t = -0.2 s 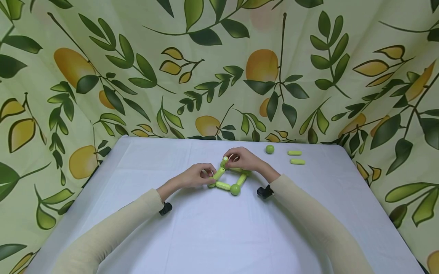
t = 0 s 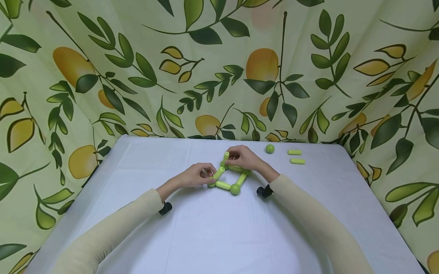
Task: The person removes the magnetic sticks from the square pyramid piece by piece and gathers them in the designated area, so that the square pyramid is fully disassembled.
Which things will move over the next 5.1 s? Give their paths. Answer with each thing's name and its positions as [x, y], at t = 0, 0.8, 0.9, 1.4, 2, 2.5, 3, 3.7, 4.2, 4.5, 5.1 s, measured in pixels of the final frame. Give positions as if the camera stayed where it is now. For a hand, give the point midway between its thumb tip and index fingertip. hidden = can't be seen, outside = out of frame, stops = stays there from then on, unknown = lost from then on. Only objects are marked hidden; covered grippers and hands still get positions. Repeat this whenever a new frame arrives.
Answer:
light green magnetic stick: [226, 157] [227, 155] [229, 153] [237, 151] [261, 154] [283, 160] [296, 160] [314, 154] stops
right hand: [227, 163] [228, 161] [229, 159] [238, 155] [262, 158] [287, 164] [302, 163] [321, 155] stops

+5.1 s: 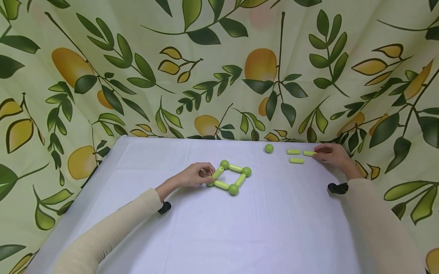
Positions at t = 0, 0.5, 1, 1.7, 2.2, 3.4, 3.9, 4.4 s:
light green magnetic stick: [218, 173] [218, 173] [218, 173] [218, 173] [218, 173] [218, 173] [226, 163] [251, 162]
right hand: [318, 154] [319, 151] [298, 152] [243, 168] [226, 170] [222, 173] [232, 162] [257, 164]

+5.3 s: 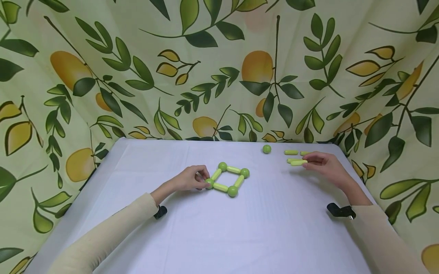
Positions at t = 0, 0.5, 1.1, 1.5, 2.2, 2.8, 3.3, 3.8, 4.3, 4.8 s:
light green magnetic stick: [298, 163] [316, 162] stops
left hand: [210, 185] [210, 185] [210, 185] [211, 185] [211, 185] [214, 189] [216, 193] [223, 182] [239, 171] [245, 170]
right hand: [307, 163] [325, 163] [322, 163] [321, 163] [324, 164] [297, 165] [270, 177] [256, 179] [248, 181] [247, 181]

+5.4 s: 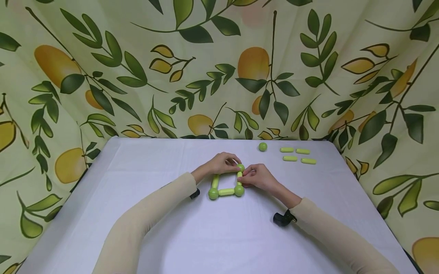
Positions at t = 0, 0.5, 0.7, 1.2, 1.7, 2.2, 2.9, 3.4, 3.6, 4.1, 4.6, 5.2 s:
light green magnetic stick: [239, 179] [240, 179] [239, 179] [239, 179] [240, 179] [241, 179] [260, 177] [288, 175] [293, 172] stops
right hand: [243, 180] [242, 180] [242, 180] [243, 179] [242, 180] [243, 180] [262, 177] [288, 177] [294, 175] [297, 171] [296, 171] [284, 164]

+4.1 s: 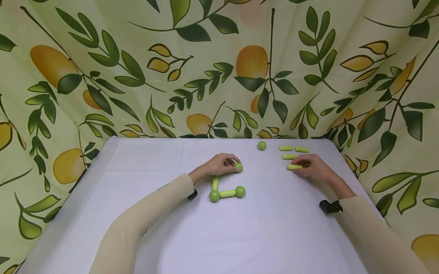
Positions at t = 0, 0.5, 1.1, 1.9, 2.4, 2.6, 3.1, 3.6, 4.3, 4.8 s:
green magnetic ball: [239, 167] [238, 167] [239, 167] [238, 168] [237, 168] [238, 168] [239, 167] [243, 162] [247, 152] [243, 150]
left hand: [241, 168] [241, 168] [240, 168] [229, 172] stops
right hand: [296, 170] [296, 170] [283, 162] [247, 167] [238, 170] [238, 170] [238, 170] [243, 163] [249, 153] [245, 150]

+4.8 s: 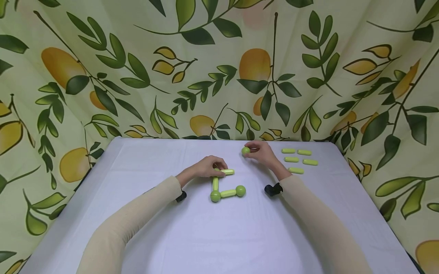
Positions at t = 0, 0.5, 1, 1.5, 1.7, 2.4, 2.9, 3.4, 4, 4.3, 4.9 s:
light green magnetic stick: [228, 172] [228, 172] [228, 172] [228, 172] [228, 172] [228, 173] [229, 173] [234, 175] [235, 175] [240, 173] [268, 169]
right hand: [247, 151] [246, 150] [247, 149] [250, 152] [249, 155] [247, 168] [234, 174] [235, 178] [237, 177] [241, 174] [270, 173]

